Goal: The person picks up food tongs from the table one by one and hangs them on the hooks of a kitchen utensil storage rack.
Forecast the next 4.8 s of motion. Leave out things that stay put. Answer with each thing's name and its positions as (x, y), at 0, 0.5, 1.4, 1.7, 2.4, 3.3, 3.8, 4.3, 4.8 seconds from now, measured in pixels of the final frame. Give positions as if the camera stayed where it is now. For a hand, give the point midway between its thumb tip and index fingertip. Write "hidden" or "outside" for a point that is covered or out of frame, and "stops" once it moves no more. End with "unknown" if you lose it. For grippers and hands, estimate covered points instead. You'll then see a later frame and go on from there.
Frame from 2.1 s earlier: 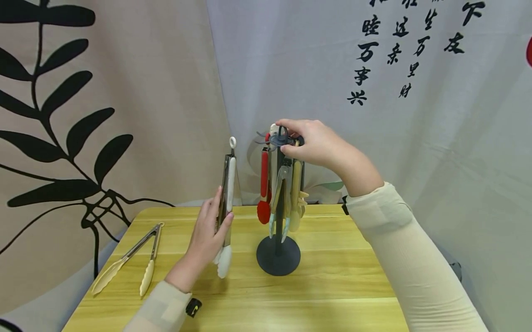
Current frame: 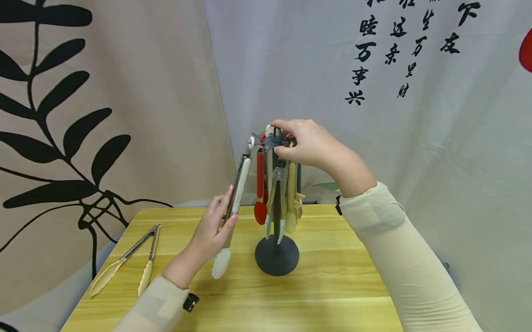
white-tipped steel tongs: (235, 205) (238, 205) (239, 208) (246, 207) (251, 204) (253, 202) (255, 200) (254, 196) (254, 196)
left hand: (229, 202) (234, 201) (238, 203) (244, 203) (250, 201) (253, 200) (250, 200) (238, 201) (220, 207)

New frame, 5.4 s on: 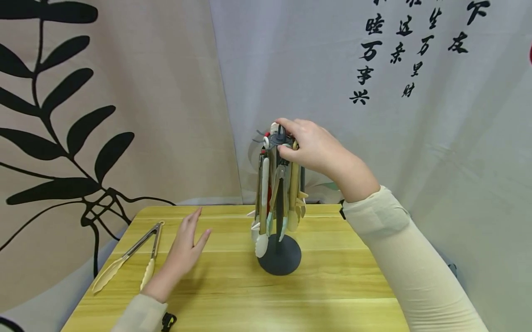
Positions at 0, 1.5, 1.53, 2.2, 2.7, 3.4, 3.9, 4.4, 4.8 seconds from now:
left hand: (202, 217) (169, 227) (168, 227) (157, 234) (148, 242) (140, 252) (138, 258) (137, 259) (140, 254)

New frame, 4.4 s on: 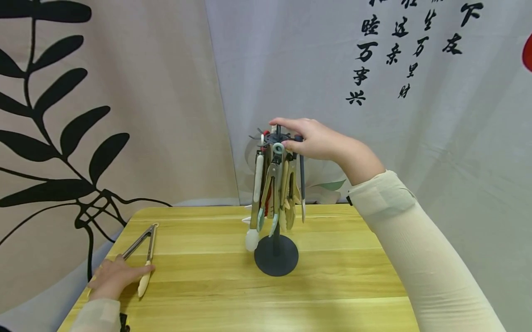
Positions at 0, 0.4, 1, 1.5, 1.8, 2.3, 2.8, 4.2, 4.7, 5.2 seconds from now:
cream-yellow steel tongs: (137, 256) (139, 250) (149, 238) (161, 230) (166, 226) (176, 218) (186, 212) (212, 198) (224, 195) (229, 194)
left hand: (133, 262) (136, 256) (145, 241) (157, 235) (163, 230) (173, 223) (182, 218) (208, 208) (218, 205) unknown

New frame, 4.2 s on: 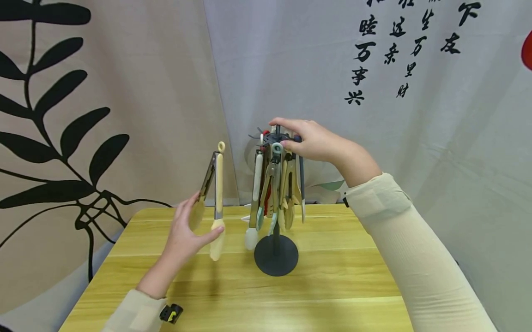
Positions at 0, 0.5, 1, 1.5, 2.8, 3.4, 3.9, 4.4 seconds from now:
cream-yellow steel tongs: (209, 198) (221, 194) (226, 194) (231, 194) (243, 196) (249, 194) (255, 192) hidden

